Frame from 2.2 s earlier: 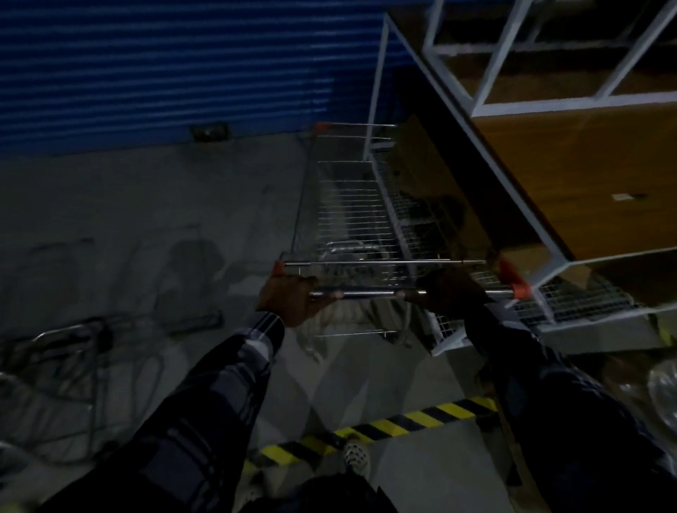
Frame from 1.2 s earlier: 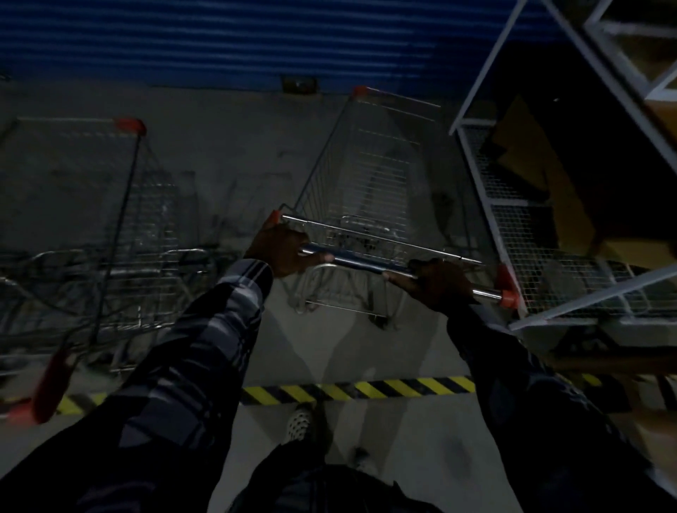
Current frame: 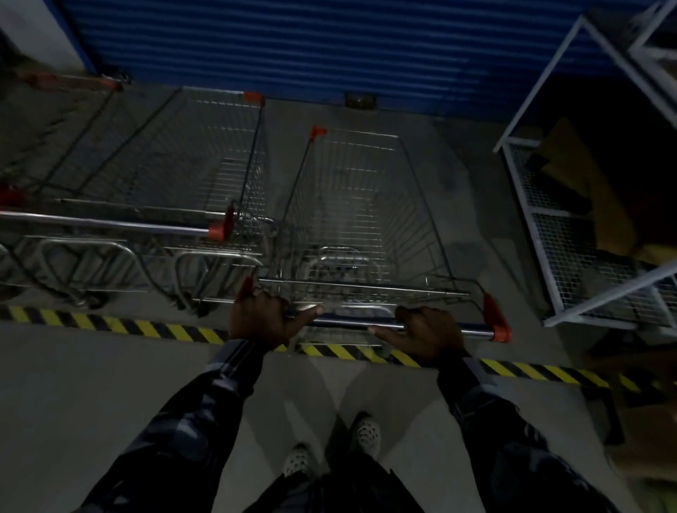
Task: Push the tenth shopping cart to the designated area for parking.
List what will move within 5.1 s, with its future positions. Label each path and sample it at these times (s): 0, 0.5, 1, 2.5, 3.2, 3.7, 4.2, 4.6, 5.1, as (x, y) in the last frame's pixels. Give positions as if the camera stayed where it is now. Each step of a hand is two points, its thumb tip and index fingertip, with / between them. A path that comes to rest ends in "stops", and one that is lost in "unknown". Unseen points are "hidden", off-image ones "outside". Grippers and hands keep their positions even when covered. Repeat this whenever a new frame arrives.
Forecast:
wire shopping cart with red corners: (354, 233) (337, 241) (346, 164) (338, 171) (356, 173) (357, 197) (353, 235) (352, 213) (361, 173)
left hand: (318, 309)/(277, 324) (313, 322)/(268, 337) (322, 208)/(290, 228) (312, 219)/(303, 228) (320, 226)/(289, 246) (324, 256)/(298, 271) (321, 305)/(286, 319) (320, 280)/(299, 288) (342, 230)/(320, 239)
right hand: (374, 329)/(405, 324) (367, 343)/(404, 341) (366, 223)/(391, 228) (361, 232)/(384, 241) (371, 235)/(390, 235) (375, 269)/(400, 275) (378, 322)/(413, 324) (378, 296)/(412, 297) (392, 242)/(421, 247)

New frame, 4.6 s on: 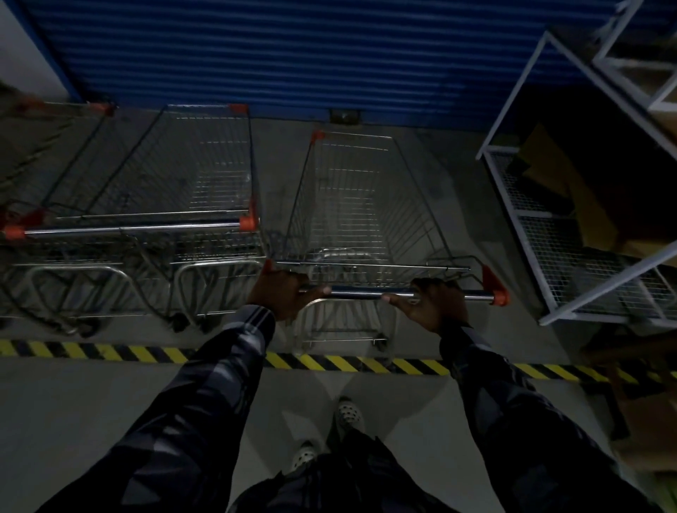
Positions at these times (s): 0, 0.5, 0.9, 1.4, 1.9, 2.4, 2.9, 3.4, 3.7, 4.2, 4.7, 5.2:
wire shopping cart with red corners: (354, 220) (352, 198) (368, 189) (370, 185) (358, 183) (360, 187) (367, 194) (362, 205) (359, 204) (357, 203) (366, 207) (366, 207)
wire shopping cart with red corners: (178, 182) (178, 182) (178, 182) (178, 182) (178, 182) (178, 182) (178, 182) (178, 182) (178, 182) (182, 186) (186, 190) (191, 188)
left hand: (329, 286)/(306, 296) (345, 237)/(322, 248) (360, 225)/(335, 235) (362, 216)/(339, 227) (347, 207)/(328, 220) (339, 213)/(320, 226) (337, 226)/(316, 236) (328, 247)/(300, 258) (330, 254)/(301, 261) (334, 249)/(310, 259) (216, 231)/(201, 224) (151, 240)/(144, 232)
right hand: (385, 299)/(416, 299) (394, 246)/(420, 250) (407, 231)/(428, 234) (403, 222)/(425, 232) (392, 214)/(411, 223) (383, 224)/(405, 233) (384, 242)/(411, 252) (379, 257)/(406, 263) (383, 261)/(410, 268) (379, 253)/(403, 257) (238, 226)/(253, 218) (190, 232)/(220, 229)

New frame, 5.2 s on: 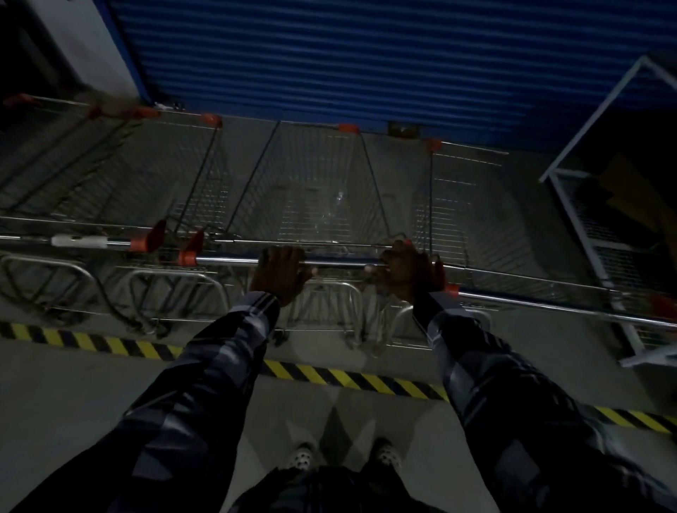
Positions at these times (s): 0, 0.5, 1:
wire shopping cart with red corners: (309, 206) (322, 214) (317, 210)
left hand: (317, 270)/(299, 257) (315, 281)/(293, 281) (305, 271)/(289, 266)
right hand: (367, 267)/(381, 262) (379, 282)/(396, 287) (364, 276)/(382, 277)

